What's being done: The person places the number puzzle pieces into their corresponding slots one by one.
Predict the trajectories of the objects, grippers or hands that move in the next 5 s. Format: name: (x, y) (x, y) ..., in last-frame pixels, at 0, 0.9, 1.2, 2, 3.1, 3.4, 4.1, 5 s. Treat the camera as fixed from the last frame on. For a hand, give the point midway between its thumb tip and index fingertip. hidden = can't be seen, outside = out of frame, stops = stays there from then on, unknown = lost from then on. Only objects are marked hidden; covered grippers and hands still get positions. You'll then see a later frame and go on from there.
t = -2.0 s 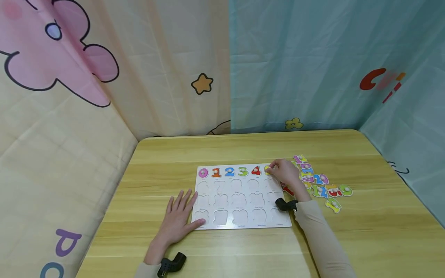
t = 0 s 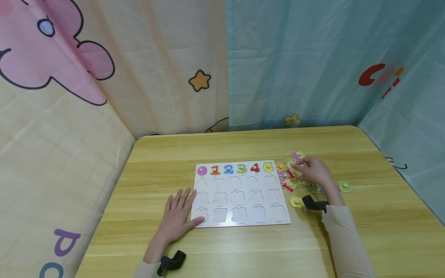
orange number 6 puzzle piece: (281, 166) (281, 166) (281, 166) (281, 166) (273, 162) (250, 166) (204, 184) (199, 185)
right hand: (294, 167) (308, 172) (310, 172) (287, 167) (274, 165) (251, 169) (204, 185) (198, 185)

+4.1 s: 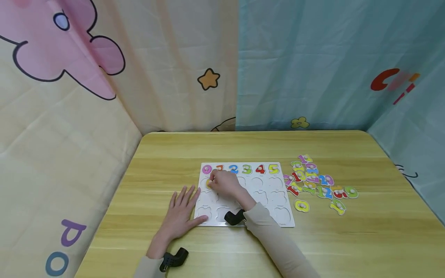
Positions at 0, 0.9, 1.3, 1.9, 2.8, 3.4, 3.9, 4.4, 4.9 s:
pink number 7 puzzle piece: (288, 179) (288, 179) (288, 179) (288, 179) (288, 179) (288, 178) (260, 180) (229, 184) (223, 182)
right hand: (209, 183) (202, 183) (203, 183) (234, 172) (291, 178) (291, 178) (262, 180) (230, 184) (224, 182)

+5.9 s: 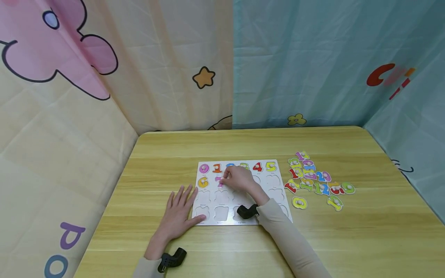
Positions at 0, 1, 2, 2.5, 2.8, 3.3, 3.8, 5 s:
yellow number 8 puzzle piece: (300, 203) (300, 203) (300, 203) (302, 204) (300, 199) (302, 195) (301, 193) (239, 182)
right hand: (222, 181) (278, 189) (301, 204) (302, 207) (301, 202) (301, 196) (304, 198) (240, 183)

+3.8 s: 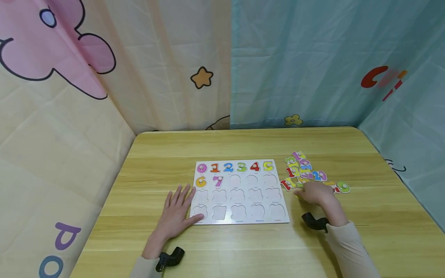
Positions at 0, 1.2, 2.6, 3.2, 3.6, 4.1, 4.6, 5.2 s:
yellow number 8 puzzle piece: (298, 192) (237, 181) stops
right hand: (301, 197) (237, 183) (236, 182) (255, 175) (271, 174) (308, 172) (347, 185) (344, 187)

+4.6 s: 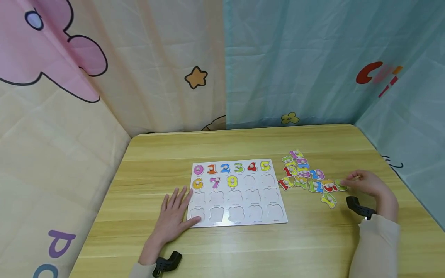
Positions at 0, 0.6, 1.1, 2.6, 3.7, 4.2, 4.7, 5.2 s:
green number 9 puzzle piece: (341, 185) (339, 183) hidden (248, 180) stops

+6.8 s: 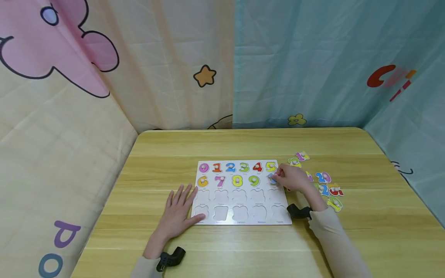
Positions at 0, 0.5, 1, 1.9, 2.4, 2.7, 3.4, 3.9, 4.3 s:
red and yellow number 11 puzzle piece: (291, 184) (291, 184) (291, 184) (291, 184) (291, 184) (291, 184) (289, 180) (243, 188) (212, 196)
right hand: (275, 179) (272, 182) (272, 182) (296, 174) (301, 179) (294, 185) (290, 182) (245, 190) (215, 196)

